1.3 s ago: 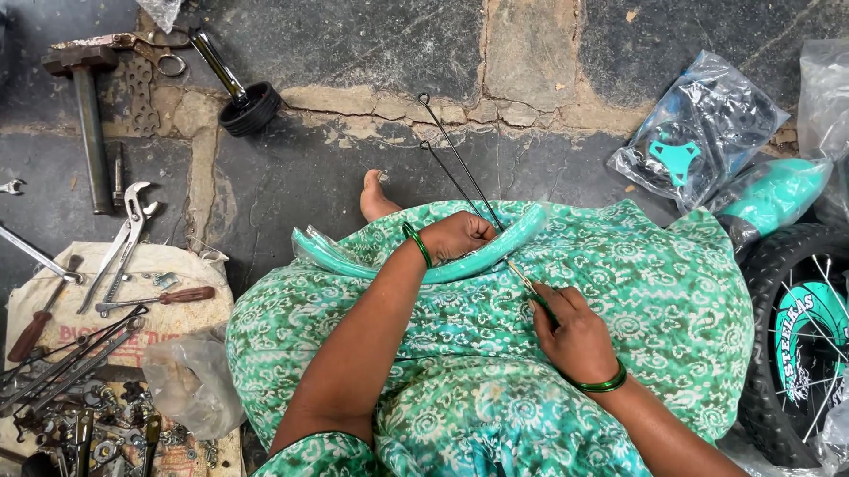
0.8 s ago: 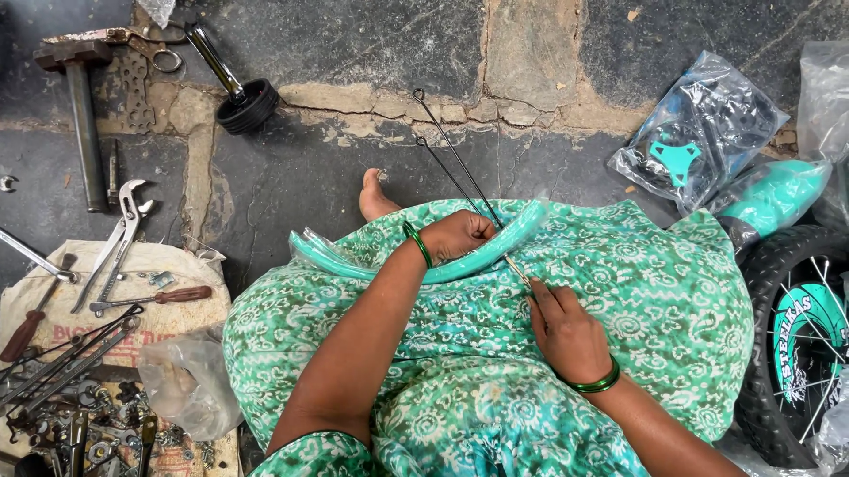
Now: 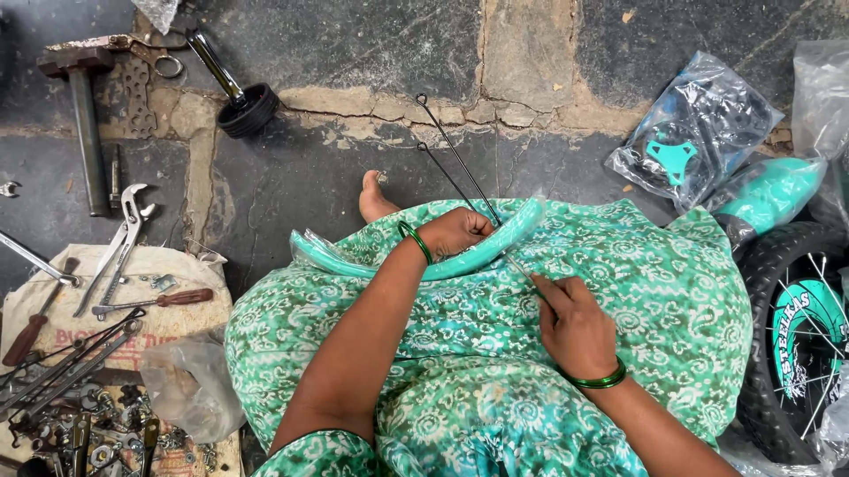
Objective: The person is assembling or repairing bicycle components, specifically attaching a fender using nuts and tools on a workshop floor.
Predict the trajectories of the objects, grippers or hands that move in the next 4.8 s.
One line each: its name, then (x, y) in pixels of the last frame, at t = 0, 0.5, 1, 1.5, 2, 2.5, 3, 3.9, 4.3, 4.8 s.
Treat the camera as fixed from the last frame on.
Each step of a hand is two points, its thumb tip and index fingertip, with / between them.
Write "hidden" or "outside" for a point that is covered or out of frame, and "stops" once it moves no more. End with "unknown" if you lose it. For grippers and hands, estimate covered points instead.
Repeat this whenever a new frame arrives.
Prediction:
right hand: (537, 304)/(532, 276) (536, 301)/(530, 275) (526, 296)/(520, 277) (539, 305)/(531, 275) (535, 304)/(529, 279) (526, 292)/(527, 270) (536, 291)/(525, 279) (543, 300)/(521, 270) (526, 294)/(516, 265) (529, 282)/(518, 262)

